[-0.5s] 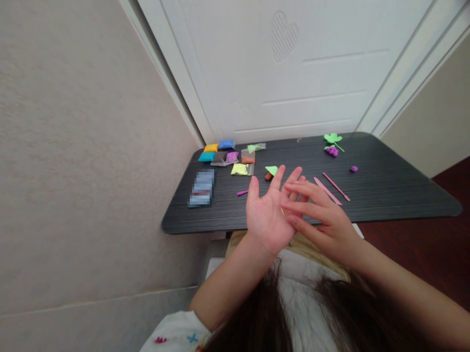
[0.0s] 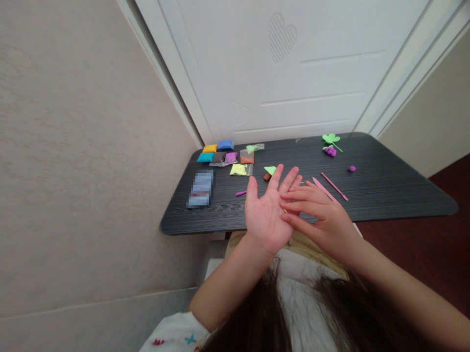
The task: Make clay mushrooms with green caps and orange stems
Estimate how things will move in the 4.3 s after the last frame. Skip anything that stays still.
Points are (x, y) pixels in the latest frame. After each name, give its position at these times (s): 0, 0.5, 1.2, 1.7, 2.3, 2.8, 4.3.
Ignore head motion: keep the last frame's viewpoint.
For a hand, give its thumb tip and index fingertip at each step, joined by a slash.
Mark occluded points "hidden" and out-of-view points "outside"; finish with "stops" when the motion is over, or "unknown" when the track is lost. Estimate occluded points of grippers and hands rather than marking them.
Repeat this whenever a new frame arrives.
small yellow-green clay piece: (284, 211) hidden hidden hidden (350, 202) hidden hidden
left hand: (256, 176)/(283, 164) (256, 177)/(282, 166) (254, 180)/(279, 168) (254, 179)/(281, 170) (250, 179)/(276, 170) (237, 180)/(247, 176) (241, 188)/(242, 185)
right hand: (288, 218)/(279, 208) (297, 214)/(296, 211) (343, 221)/(349, 197) (356, 214)/(353, 194) (354, 191)/(348, 186) (300, 197)/(296, 193) (301, 192)/(308, 196)

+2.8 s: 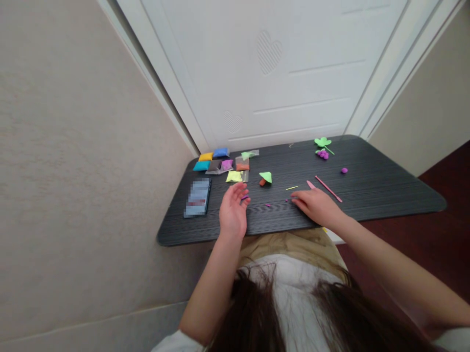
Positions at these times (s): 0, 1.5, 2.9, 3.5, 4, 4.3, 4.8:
left hand: (232, 189)/(241, 184) (237, 196)/(237, 192) stops
right hand: (295, 201)/(291, 198) (296, 196)/(303, 200) (298, 191)/(307, 195) (295, 197)/(305, 200) (298, 194)/(305, 197) (297, 193)/(304, 196) (299, 196)/(307, 199)

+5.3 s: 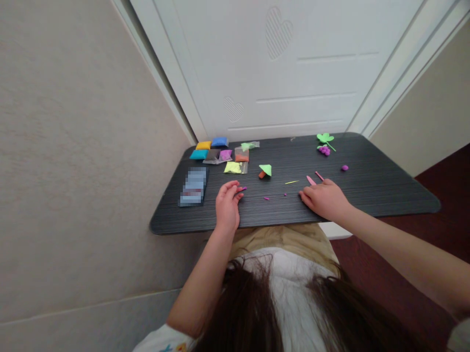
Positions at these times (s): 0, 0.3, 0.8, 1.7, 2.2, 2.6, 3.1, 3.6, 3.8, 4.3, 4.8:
small yellow-green clay piece: (300, 196) (301, 197) (304, 200) (303, 200) (304, 198) (295, 194) (288, 196) (286, 197) (282, 195) (278, 192) (274, 192)
thin pink sculpting stick: (319, 176) (319, 176) (319, 176) (319, 176) (319, 176) (319, 176) (319, 176) (319, 176) (319, 176) (327, 182) (331, 177)
left hand: (236, 187)/(237, 183) (236, 187)/(236, 183) (236, 187)/(237, 184) (237, 187)/(237, 184) (239, 187)/(240, 184) (285, 199)/(290, 194) (284, 198)/(289, 196) (282, 199)/(286, 199) (280, 199)/(284, 197) (276, 195)/(280, 194) (272, 195)/(276, 193)
right hand: (302, 194)/(310, 199) (299, 189)/(306, 194) (311, 191)/(312, 192) (309, 201)/(306, 202) (309, 199)/(306, 200) (304, 197)/(298, 196) (296, 201)/(289, 198) (294, 201)/(287, 200) (291, 200)/(285, 198) (323, 181)/(322, 180) (332, 179)/(334, 182)

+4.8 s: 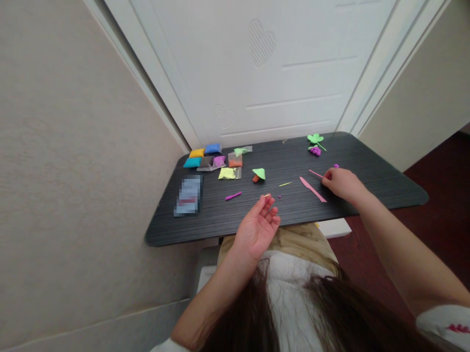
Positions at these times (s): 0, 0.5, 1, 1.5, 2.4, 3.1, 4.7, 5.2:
small yellow-green clay piece: (267, 196) (270, 194) (269, 194) (268, 194) (268, 194) (277, 188) (305, 247) (304, 245)
thin pink sculpting stick: (323, 177) (334, 214) (302, 222) (296, 223) (293, 223) (305, 216) (299, 194) (299, 194)
left hand: (265, 199)/(269, 196) (266, 198)/(273, 195) (265, 200)/(272, 195) (264, 199)/(270, 196) (265, 198)/(269, 196) (264, 198)/(269, 196) (295, 258)/(292, 240) (299, 257)/(307, 243)
right hand: (324, 178)/(327, 181) (314, 209)/(313, 199) (287, 220)/(289, 222) (283, 224)/(287, 220) (282, 223)/(283, 221) (294, 217)/(300, 212) (312, 257)/(308, 244) (309, 256)/(306, 243)

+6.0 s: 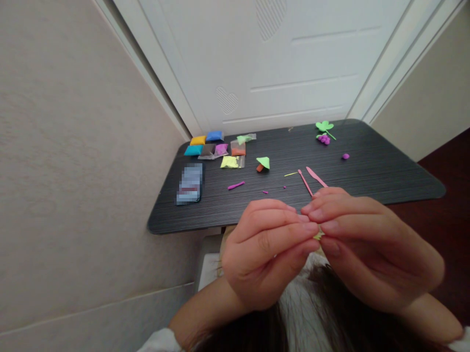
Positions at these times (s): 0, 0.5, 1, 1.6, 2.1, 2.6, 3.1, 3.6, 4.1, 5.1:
small yellow-green clay piece: (319, 236) (321, 236) (318, 235) (305, 214) (305, 211) (303, 209) (325, 192) (325, 190) (314, 183) (317, 195)
tiny purple clay ball: (284, 188) (284, 188) (284, 188) (284, 188) (284, 188) (284, 188) (284, 188) hidden hidden (318, 190)
left hand: (318, 258)/(319, 235) (314, 249)/(310, 228) (317, 250)/(329, 235) (299, 219)/(307, 211) (298, 215)/(307, 212) (297, 214)/(307, 210) (277, 191)/(278, 187) (286, 189)/(285, 188) (288, 188)/(289, 188) (304, 199)/(308, 194)
right hand: (322, 245)/(327, 237) (326, 246)/(334, 249) (323, 244)/(329, 247) (313, 226)/(312, 222) (308, 220)/(310, 214) (309, 219)/(306, 211) (329, 196)/(327, 191) (327, 194)/(325, 189) (320, 188)/(317, 183) (319, 200)/(316, 194)

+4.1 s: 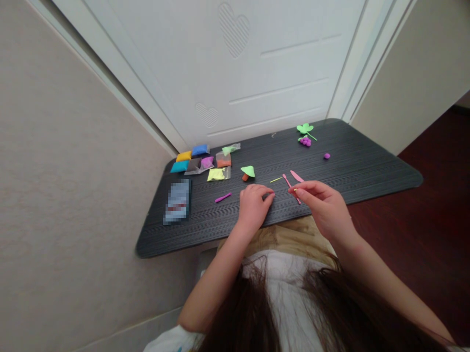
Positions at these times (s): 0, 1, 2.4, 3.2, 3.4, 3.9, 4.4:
small yellow-green clay piece: (292, 190) (290, 204) (287, 223) (285, 223) (284, 222) (264, 201) (273, 203)
tiny purple clay ball: hidden (280, 203) (280, 225) (282, 223) (282, 223) (266, 205) (273, 207)
left hand: (273, 195)/(275, 194) (279, 209)/(282, 203) (282, 230)/(286, 221) (285, 230)/(286, 225) (285, 230)/(286, 225) (261, 206)/(261, 201) (270, 209)/(272, 205)
right hand: (298, 194)/(295, 189) (293, 209)/(289, 203) (292, 229)/(288, 220) (291, 227)/(284, 220) (291, 227)/(284, 221) (287, 214)/(280, 203) (279, 210)/(276, 208)

